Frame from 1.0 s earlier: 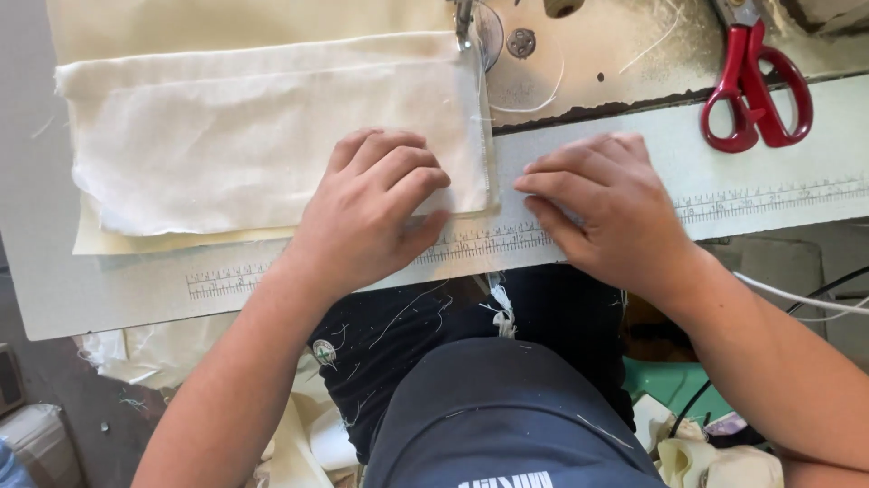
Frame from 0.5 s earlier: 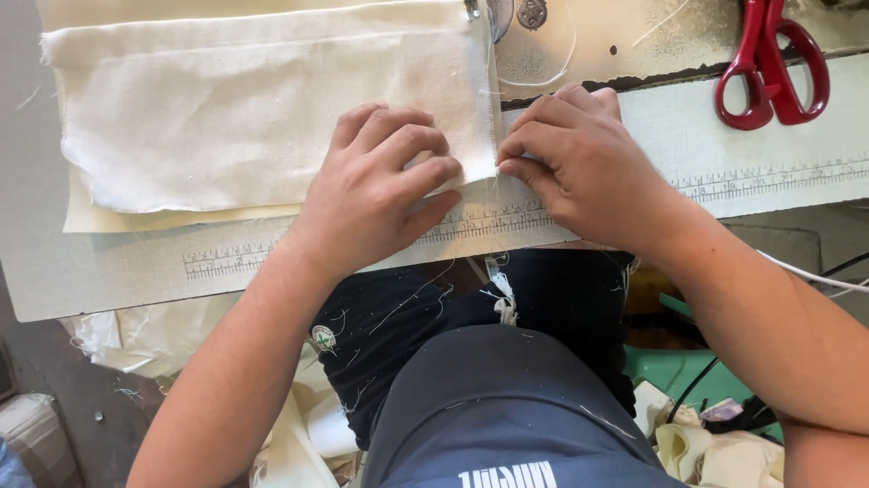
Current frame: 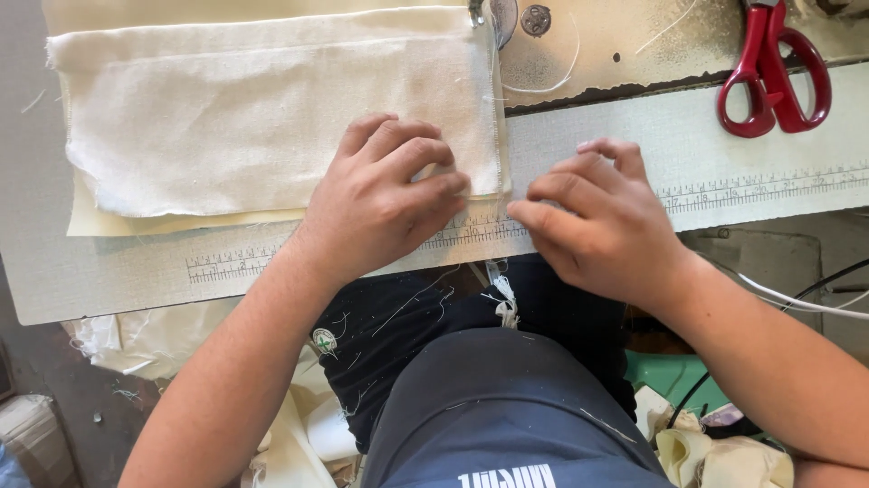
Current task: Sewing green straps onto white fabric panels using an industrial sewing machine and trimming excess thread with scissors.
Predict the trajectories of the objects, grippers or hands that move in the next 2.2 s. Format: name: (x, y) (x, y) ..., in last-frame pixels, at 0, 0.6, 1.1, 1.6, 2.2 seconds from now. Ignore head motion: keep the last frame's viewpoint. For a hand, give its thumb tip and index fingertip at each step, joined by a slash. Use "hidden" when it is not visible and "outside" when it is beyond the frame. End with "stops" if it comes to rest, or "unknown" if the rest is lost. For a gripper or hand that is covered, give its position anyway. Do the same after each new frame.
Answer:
white fabric panel with cream backing: (274, 113) (274, 109) (267, 99) (253, 28) outside
left hand: (468, 192)/(460, 183) (474, 139)/(467, 77) (486, 161)/(471, 52) (483, 89)/outside (474, 22)/outside
right hand: (514, 210)/(512, 210) (499, 226)/(503, 200) (535, 201)/(492, 182) (524, 144)/(482, 115) (540, 94)/(515, 50)

